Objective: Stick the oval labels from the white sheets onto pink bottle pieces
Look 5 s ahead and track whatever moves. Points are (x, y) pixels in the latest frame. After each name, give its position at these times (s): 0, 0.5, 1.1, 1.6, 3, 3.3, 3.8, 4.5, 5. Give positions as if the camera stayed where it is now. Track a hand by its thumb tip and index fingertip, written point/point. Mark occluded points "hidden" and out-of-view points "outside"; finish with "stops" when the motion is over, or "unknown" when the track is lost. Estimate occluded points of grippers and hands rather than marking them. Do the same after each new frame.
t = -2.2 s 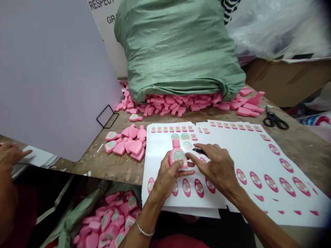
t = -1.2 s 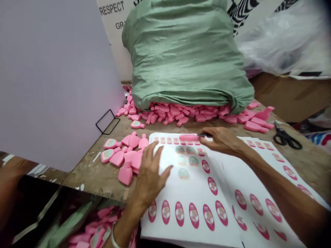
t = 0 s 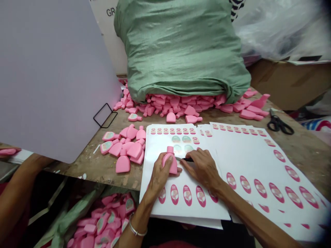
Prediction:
black tweezers: (186, 160) (192, 162) (189, 162) (189, 151) (176, 147) (176, 147) (176, 146) (216, 145) (193, 147)
bunch of pink bottle pieces: (126, 143) (126, 143) (126, 143) (126, 143) (120, 150) (83, 213) hidden hidden hidden
pink bottle piece: (171, 117) (171, 117) (171, 117) (171, 117) (171, 117) (171, 117) (171, 117) (172, 117) (164, 150)
left hand: (172, 155)/(174, 155) (158, 151)/(173, 152) (157, 150)/(171, 149) (175, 164)/(175, 156) (118, 133)/(122, 135) (78, 177)/(90, 176) (99, 166)/(106, 168) (175, 113)/(171, 112) (170, 145)/(169, 144)
right hand: (184, 160)/(187, 160) (179, 159)/(178, 154) (176, 159)/(174, 156) (173, 161)/(178, 143) (126, 167)/(123, 138) (104, 230)/(87, 195) (177, 150)/(172, 144) (221, 149)/(216, 148) (193, 145)/(193, 150)

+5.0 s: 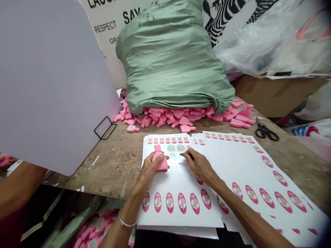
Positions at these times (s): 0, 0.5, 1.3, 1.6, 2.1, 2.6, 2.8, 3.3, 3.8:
black tweezers: (186, 155) (181, 155) (183, 157) (183, 157) (188, 149) (182, 164) (181, 164) (181, 165) (187, 154)
pale green oval label: (173, 156) (173, 156) (173, 156) (174, 154) (175, 149) (165, 162) (165, 162) (164, 163) (160, 164)
left hand: (164, 154)/(164, 153) (168, 156)/(168, 155) (168, 155)/(168, 155) (168, 156)/(168, 155) (162, 154)/(165, 154) (155, 153)/(168, 155) (154, 153)/(168, 155) (154, 153)/(168, 154) (168, 165)/(167, 157)
right hand: (186, 154)/(187, 159) (180, 154)/(180, 155) (180, 156)/(181, 158) (177, 156)/(181, 157) (178, 149)/(181, 151) (171, 162)/(169, 159) (170, 162)/(169, 159) (170, 162)/(169, 158) (173, 160)/(178, 148)

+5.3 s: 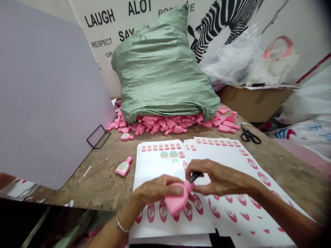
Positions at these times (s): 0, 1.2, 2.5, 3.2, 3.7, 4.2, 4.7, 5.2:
black tweezers: (195, 176) (186, 159) (183, 166) (185, 154) (191, 133) (194, 131) (186, 149) (182, 151)
pink bottle piece: (177, 198) (170, 166) (166, 165) (165, 168) (121, 179) (119, 178) stops
pink bottle piece: hidden (181, 136) (181, 136) (181, 136) (182, 134) (186, 134) (165, 167) (168, 156)
pale green oval label: (175, 163) (175, 157) (166, 167) (163, 169) (144, 172) (129, 174) (117, 176) (117, 176)
left hand: (183, 186)/(189, 187) (174, 160)/(173, 162) (157, 155)/(170, 160) (170, 174)/(171, 162) (124, 173)/(125, 171) unknown
right hand: (196, 184)/(190, 178) (181, 159)/(184, 160) (171, 165)/(170, 162) (171, 163)/(175, 153) (189, 136)/(188, 131) (192, 137)/(191, 134) (185, 151)/(183, 153) (180, 151)/(181, 152)

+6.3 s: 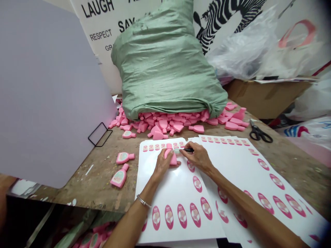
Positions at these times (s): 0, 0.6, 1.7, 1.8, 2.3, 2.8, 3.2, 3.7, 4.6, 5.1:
black tweezers: (188, 149) (190, 161) (188, 147) (186, 143) (165, 134) (175, 153) (175, 154) (176, 152) (177, 158) (176, 160)
pink bottle piece: (171, 156) (171, 158) (161, 176) (142, 171) (134, 161) (132, 167) stops
pink bottle piece: hidden (158, 137) (158, 137) (158, 137) (155, 139) (158, 159) stops
pale green oval label: (176, 151) (171, 160) (159, 179) (141, 174) hidden hidden hidden hidden hidden hidden
pale green oval label: (177, 154) (177, 154) (177, 154) (177, 154) (177, 154) (177, 154) (177, 154) (177, 154) (161, 159) (159, 160)
left hand: (175, 149)/(173, 150) (162, 148)/(176, 154) (163, 180)/(164, 167) (145, 171)/(147, 165) (139, 157)/(134, 145) (160, 152)/(162, 154) (162, 152)/(164, 154) (161, 153)/(163, 155) (149, 150)/(163, 153) (149, 151)/(164, 154)
right hand: (182, 149)/(187, 150) (178, 159)/(176, 157) (176, 150)/(178, 146) (175, 144)/(177, 140) (163, 141)/(163, 137) (174, 150)/(174, 152) (173, 153)/(174, 155) (173, 152)/(174, 154) (167, 156)/(166, 153) (164, 158)/(163, 156)

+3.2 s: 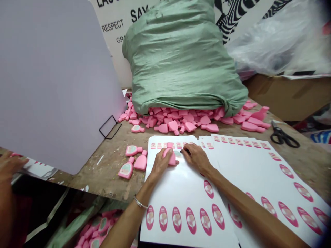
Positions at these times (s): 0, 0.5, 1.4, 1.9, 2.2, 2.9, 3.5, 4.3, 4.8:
black tweezers: (185, 151) (187, 150) (190, 155) (189, 158) (187, 155) (192, 126) (210, 171) (210, 179) (209, 185)
pink bottle piece: (170, 155) (169, 155) (171, 155) (170, 155) (171, 155) (133, 158) (132, 156) stops
pink bottle piece: hidden hidden hidden hidden hidden (189, 126) (158, 167) (158, 176) (189, 195)
white label sheet: (179, 181) (179, 181) (179, 181) (179, 181) (179, 181) (179, 181) (179, 181) (220, 183) (259, 185)
pale green oval label: (177, 154) (177, 154) (172, 156) (170, 157) (171, 157) hidden hidden hidden hidden
left hand: (173, 148)/(174, 150) (172, 149)/(173, 151) (160, 145)/(175, 150) (160, 146)/(176, 150) (167, 150)/(175, 149) (136, 161)/(131, 150) (161, 163)/(161, 162) (164, 170)/(161, 170) (195, 189)/(194, 188)
right hand: (183, 150)/(184, 152) (184, 149)/(184, 151) (179, 153)/(177, 149) (177, 155)/(175, 153) (177, 153)/(176, 150) (188, 127)/(195, 126) (203, 172)/(210, 170) unknown

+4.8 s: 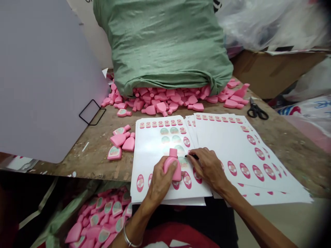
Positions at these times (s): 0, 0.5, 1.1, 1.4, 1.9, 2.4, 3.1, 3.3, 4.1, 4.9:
black tweezers: (192, 156) (193, 157) (192, 159) (205, 158) (194, 165) (188, 164) (166, 111) (166, 108) (179, 158) (191, 156)
pink bottle piece: (173, 166) (175, 166) (176, 165) (172, 163) (173, 164) (172, 164) (125, 152) (125, 153) (124, 161) (124, 161)
pink bottle piece: hidden hidden hidden hidden hidden hidden (160, 106) (159, 105) (161, 168) (158, 166)
pale green oval label: hidden hidden hidden (186, 159) (172, 168) (170, 167) hidden hidden hidden hidden
pale green oval label: (183, 163) (183, 163) (183, 163) (183, 163) (183, 163) (183, 163) (183, 163) (183, 163) (183, 163) (174, 160)
left hand: (178, 160)/(178, 160) (179, 159)/(179, 161) (178, 159)/(179, 158) (174, 157)/(177, 156) (160, 153)/(178, 155) (172, 163)/(177, 157) (125, 157)/(120, 142) unknown
right hand: (188, 158)/(188, 158) (188, 158)/(190, 158) (187, 160)/(190, 158) (194, 157)/(198, 157) (180, 163)/(177, 160) (180, 163)/(178, 159) (164, 111)/(169, 112) (164, 112)/(166, 111) (177, 158)/(178, 159) (178, 157)/(182, 157)

